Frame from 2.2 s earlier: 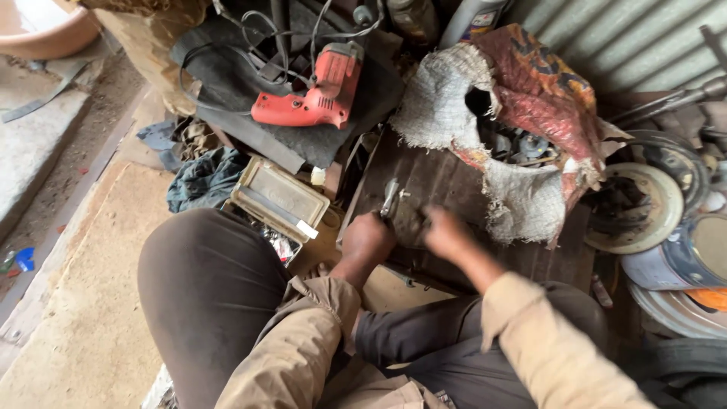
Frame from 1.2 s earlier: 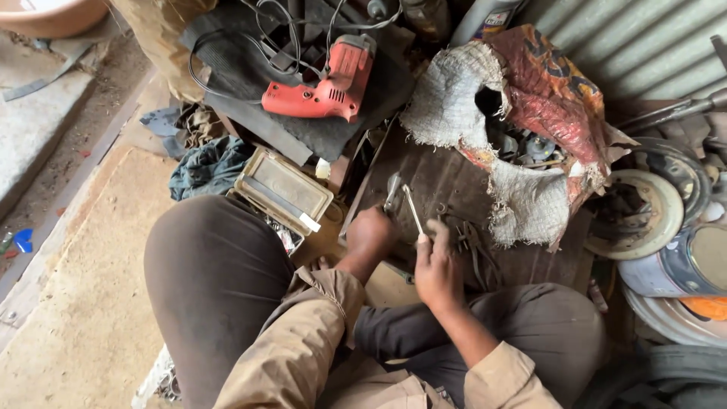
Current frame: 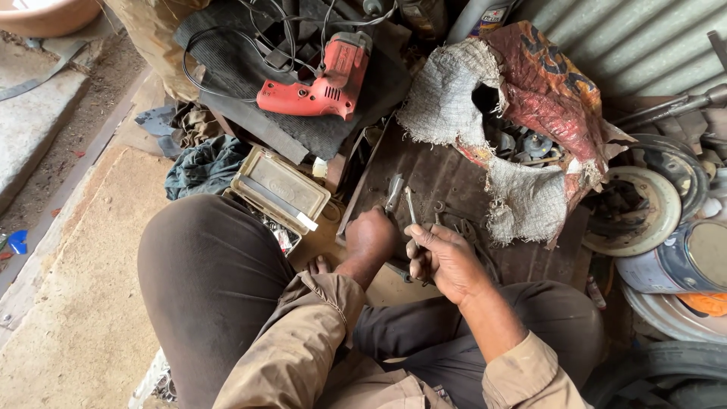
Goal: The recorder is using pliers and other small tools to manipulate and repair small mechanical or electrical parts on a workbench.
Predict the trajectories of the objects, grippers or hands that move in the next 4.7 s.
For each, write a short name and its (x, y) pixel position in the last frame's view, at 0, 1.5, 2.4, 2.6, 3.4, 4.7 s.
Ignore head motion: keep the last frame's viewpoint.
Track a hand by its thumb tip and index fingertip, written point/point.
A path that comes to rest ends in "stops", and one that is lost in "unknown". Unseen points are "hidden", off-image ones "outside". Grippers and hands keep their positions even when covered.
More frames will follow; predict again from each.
small silver wrench: (412, 214) hidden (410, 215) (413, 216) (412, 198) (408, 217)
right hand: (420, 228)/(408, 233) (418, 219)/(419, 206) (410, 232)/(417, 215) (415, 235)/(406, 225) (421, 220)/(421, 204) (421, 242)/(421, 219)

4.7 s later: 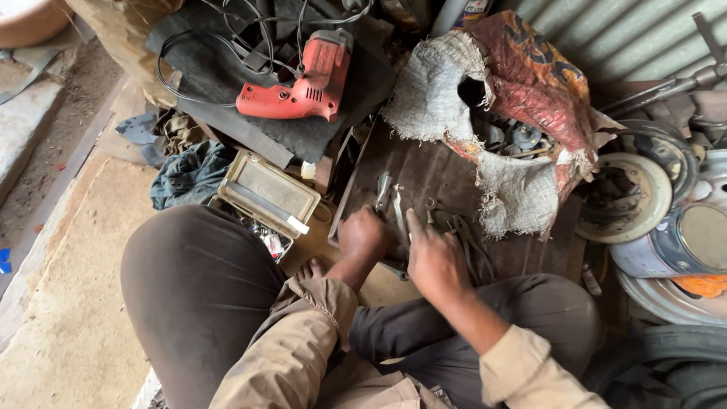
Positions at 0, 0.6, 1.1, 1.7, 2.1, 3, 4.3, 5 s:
right hand: (416, 241)/(414, 217) (403, 183)/(399, 195) (401, 191)/(400, 185) (413, 199)/(402, 182) (416, 186)/(411, 172) (396, 188)/(404, 187) (400, 190)/(404, 183) (404, 187)/(402, 186)

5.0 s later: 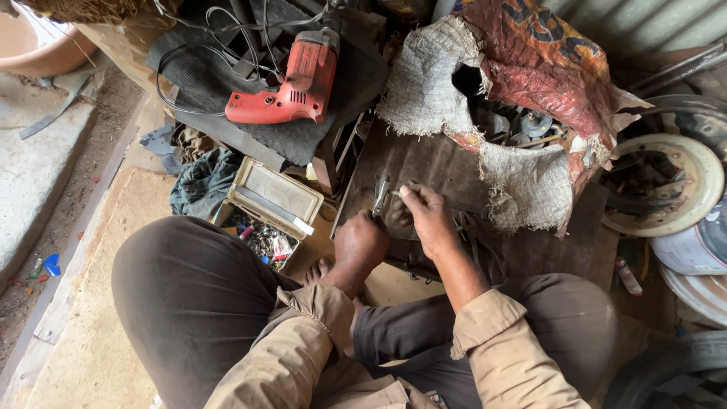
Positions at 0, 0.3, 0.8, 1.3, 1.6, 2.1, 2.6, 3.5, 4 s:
small metal threaded stem with nut: (395, 192) (395, 192) (395, 192) (394, 191) (395, 195) (384, 183) (415, 171) (393, 182) (391, 189)
round grey metal washer: hidden hidden hidden hidden hidden hidden (406, 170) (380, 181) (381, 188)
left hand: (377, 219)/(370, 223) (377, 218)/(371, 223) (377, 219)/(370, 223) (377, 216)/(370, 222) (376, 216)/(368, 223) (377, 218)/(366, 225) (388, 221)/(382, 221) (373, 183)/(376, 182) (375, 188)/(380, 189)
right hand: (404, 191)/(403, 190) (403, 192)/(400, 196) (404, 189)/(405, 190) (396, 193)/(402, 186) (395, 201)/(395, 195) (400, 192)/(398, 192) (419, 176)/(418, 167) (400, 188)/(398, 177) (393, 191)/(388, 191)

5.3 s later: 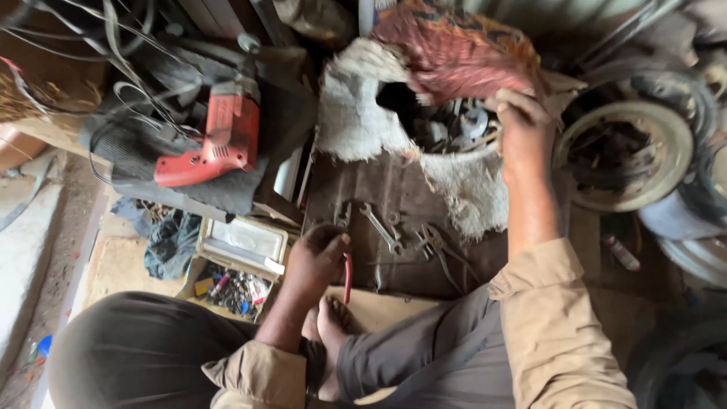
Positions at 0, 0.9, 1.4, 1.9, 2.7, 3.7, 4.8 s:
red-handled pliers: (344, 233) (344, 233) (344, 233) (344, 233) (344, 233) (338, 248) (342, 246)
left hand: (344, 235)/(343, 232) (256, 212)/(260, 217) outside (121, 371)/(127, 377) (125, 380)/(130, 377) (344, 250)/(321, 237) (345, 268)/(347, 267)
right hand: (499, 104)/(498, 95) (419, 206)/(422, 197) (417, 216)/(418, 207) (402, 227)/(407, 213) (406, 192)/(409, 189) (378, 226)/(375, 220) (361, 224)/(359, 217)

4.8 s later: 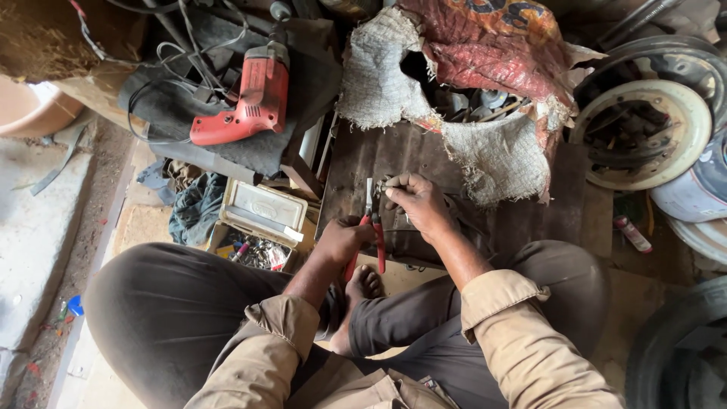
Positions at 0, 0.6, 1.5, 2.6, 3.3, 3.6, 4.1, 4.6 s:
red-handled pliers: (370, 214) (373, 212) (372, 211) (367, 213) (343, 207) (342, 208) (353, 206) (358, 207)
small metal threaded stem with nut: (383, 185) (383, 183) (382, 184) (384, 186) (340, 172) (341, 178) (360, 186) (369, 192)
left hand: (373, 234)/(374, 234) (375, 230)/(377, 227) (374, 232)/(377, 226) (371, 228)/(368, 233) (362, 204)/(349, 198) (363, 213)/(353, 207) (367, 219)/(360, 213) (368, 225)/(366, 216)
right hand: (390, 192)/(388, 186) (389, 193)/(389, 187) (387, 193)/(387, 188) (386, 192)/(388, 182) (343, 271)/(350, 221) (355, 273)/(359, 244) (416, 209)/(412, 191) (390, 197)/(391, 203)

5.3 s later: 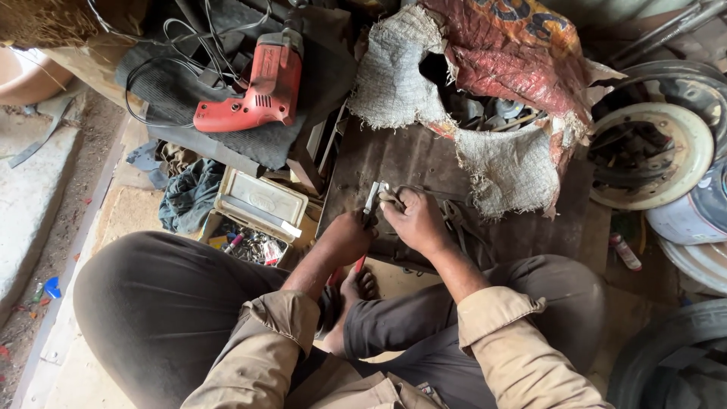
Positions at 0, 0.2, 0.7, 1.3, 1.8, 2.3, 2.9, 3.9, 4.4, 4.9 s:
red-handled pliers: (368, 214) (367, 215) (362, 213) (363, 218) (366, 220) (363, 211) (360, 200) (366, 225) (355, 209) (366, 210)
small silver wrench: (393, 199) (392, 199) (397, 192) (384, 210) (385, 205) (406, 192) (384, 210) (396, 208) (405, 189) (391, 224)
small metal threaded stem with nut: (383, 195) (381, 196) (375, 201) (377, 207) (380, 212) (376, 196) (371, 180) (384, 212) (369, 190) (378, 197)
left hand: (375, 233)/(367, 230) (372, 233)/(366, 229) (371, 231)/(360, 235) (369, 237)/(364, 235) (368, 238)/(361, 239) (369, 228)/(365, 235) (338, 173)/(369, 193) (368, 206)/(373, 227) (348, 179)/(361, 215) (355, 184)/(371, 206)
right hand: (383, 204)/(385, 198) (383, 204)/(383, 199) (395, 193)/(396, 201) (385, 213)/(380, 211) (391, 209)/(387, 203) (410, 201)/(405, 190) (395, 214)/(390, 215) (402, 210)/(400, 210) (411, 187)/(409, 183) (393, 222)/(389, 218)

